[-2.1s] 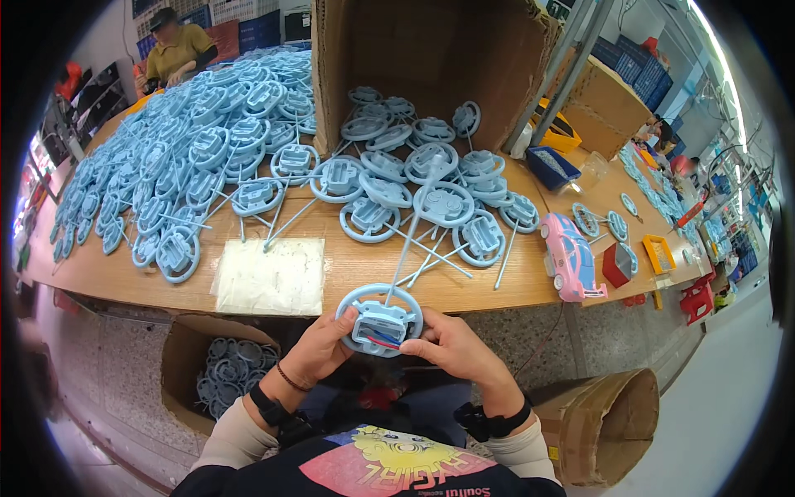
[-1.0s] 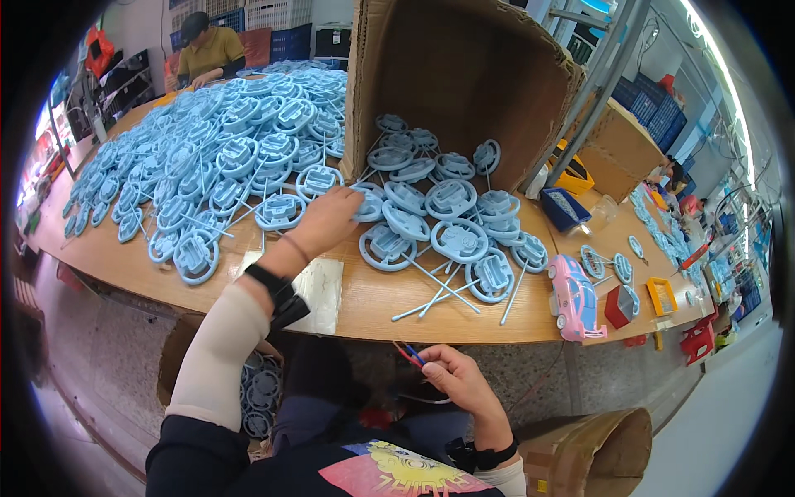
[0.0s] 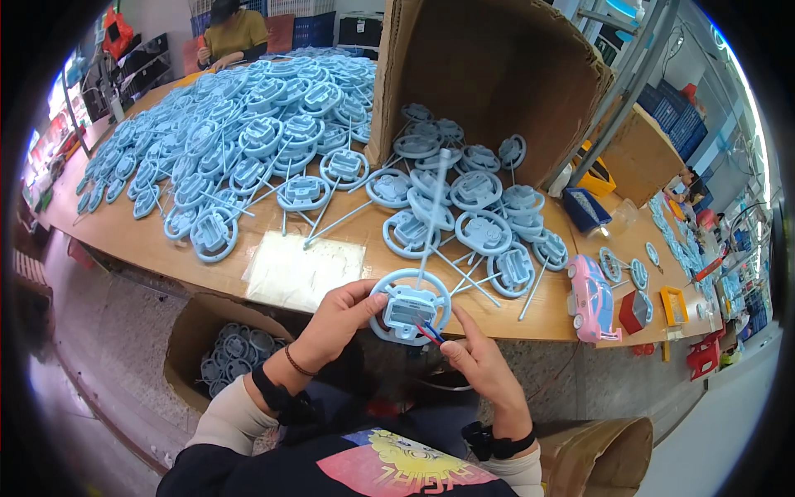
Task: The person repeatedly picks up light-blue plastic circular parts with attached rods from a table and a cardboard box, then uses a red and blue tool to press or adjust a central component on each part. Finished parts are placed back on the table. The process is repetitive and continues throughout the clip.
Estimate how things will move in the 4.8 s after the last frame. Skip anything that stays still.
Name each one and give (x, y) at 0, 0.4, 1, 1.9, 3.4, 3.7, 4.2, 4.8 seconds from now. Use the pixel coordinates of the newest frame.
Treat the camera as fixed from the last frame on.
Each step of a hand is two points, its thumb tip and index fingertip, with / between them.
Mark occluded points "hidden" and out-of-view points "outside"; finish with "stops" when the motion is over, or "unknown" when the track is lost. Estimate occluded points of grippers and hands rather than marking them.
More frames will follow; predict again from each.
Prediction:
red and blue wire probe tool: (431, 333) (427, 341) (415, 350) (430, 352) (423, 332) (418, 339) (395, 357) (409, 361)
light-blue steering wheel with rod: (409, 307) (424, 321) (417, 326) hidden hidden hidden hidden hidden
light-blue steering wheel with rod: (431, 211) (431, 211) (431, 211) (442, 214) (422, 313) (418, 321) (371, 332) hidden
left hand: (384, 298)/(395, 289) (398, 310)/(407, 305) (390, 312)/(415, 314) (435, 230)/(443, 202) (398, 298)/(411, 294) (393, 305)/(411, 304) (351, 313)/(368, 309) (379, 220)/(384, 204)
right hand: (444, 345)/(455, 308) (442, 351)/(449, 311) (429, 359)/(435, 322) (444, 365)/(445, 367) (438, 343)/(460, 303) (436, 351)/(448, 308) (415, 366)/(421, 323) (429, 373)/(425, 346)

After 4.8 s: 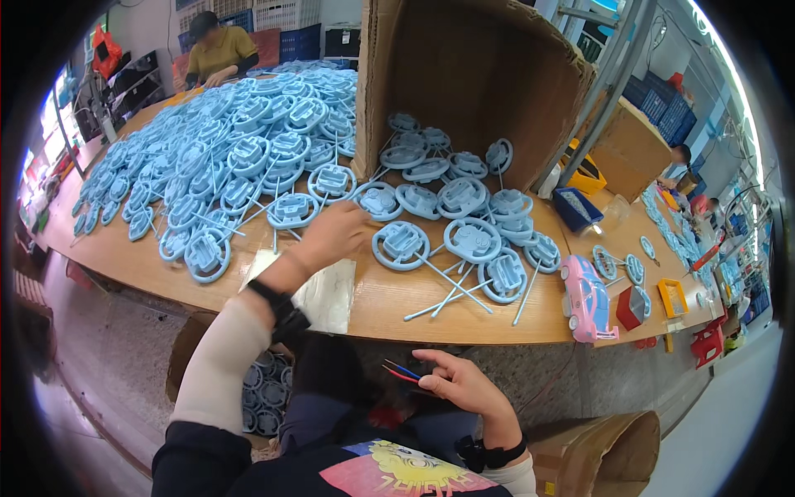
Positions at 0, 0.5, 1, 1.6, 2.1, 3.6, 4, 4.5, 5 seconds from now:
red and blue wire probe tool: (402, 372) (420, 353) (424, 347) (428, 340) (418, 344) (407, 358) (392, 381) (401, 374) (392, 339)
light-blue steering wheel with rod: (378, 201) (377, 218) (429, 349) (409, 313) (420, 326) (407, 342) (265, 361) hidden hidden
light-blue steering wheel with rod: (400, 245) (400, 245) (400, 245) (400, 245) (400, 245) (400, 245) (400, 245) (396, 247) (375, 270)
left hand: (364, 234)/(369, 218) (363, 208)/(376, 200) (448, 326)/(471, 310) (383, 301)/(391, 289) (389, 317)/(400, 304) (379, 327)/(403, 321) (254, 351)/(268, 340) (396, 262)/(400, 211) (374, 239)/(371, 220)
right hand: (423, 382)/(418, 356) (434, 365)/(441, 327) (443, 340)/(436, 341) (441, 351)/(453, 320) (434, 354)/(446, 317) (424, 370)/(423, 353) (411, 389)/(415, 383) (417, 384)/(419, 380) (393, 355)/(393, 348)

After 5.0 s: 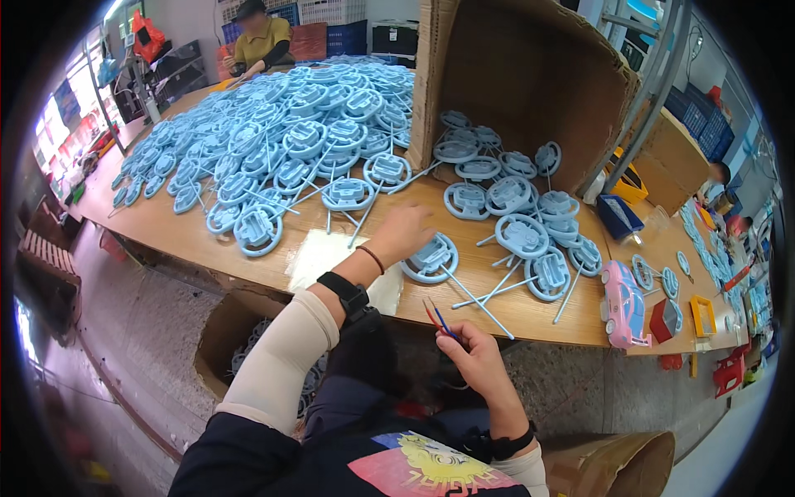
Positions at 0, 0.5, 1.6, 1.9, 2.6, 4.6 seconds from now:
red and blue wire probe tool: (441, 324) (423, 331) (392, 336) (431, 363) (418, 325) (410, 339)
left hand: (431, 228)/(429, 210) (420, 131)/(485, 131) (123, 462)/outside (103, 345)/(117, 443) (385, 184)/(457, 193) (446, 194)/(471, 201)
right hand: (440, 341)/(440, 334) (409, 341)/(395, 327) (391, 379)/(392, 368) (412, 385)/(414, 369) (403, 355)/(398, 333) (399, 399)/(392, 338)

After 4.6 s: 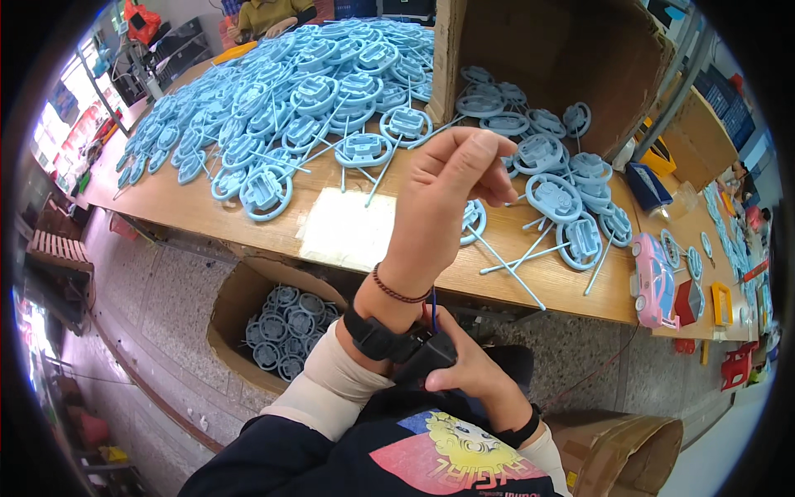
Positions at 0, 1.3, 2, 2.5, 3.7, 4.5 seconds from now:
red and blue wire probe tool: (434, 311) hidden (456, 291) (446, 287) (398, 335) (425, 363)
left hand: (482, 140)/(509, 150) (330, 158)/(324, 220) (491, 149)/(500, 164) (509, 203)/(500, 203) (483, 153)/(477, 159) (468, 140)/(482, 146)
right hand: (421, 380)/(412, 307) (407, 341)/(396, 325) (433, 312)/(436, 289) (428, 300)/(427, 292) (390, 343)/(392, 331) (428, 346)/(435, 329)

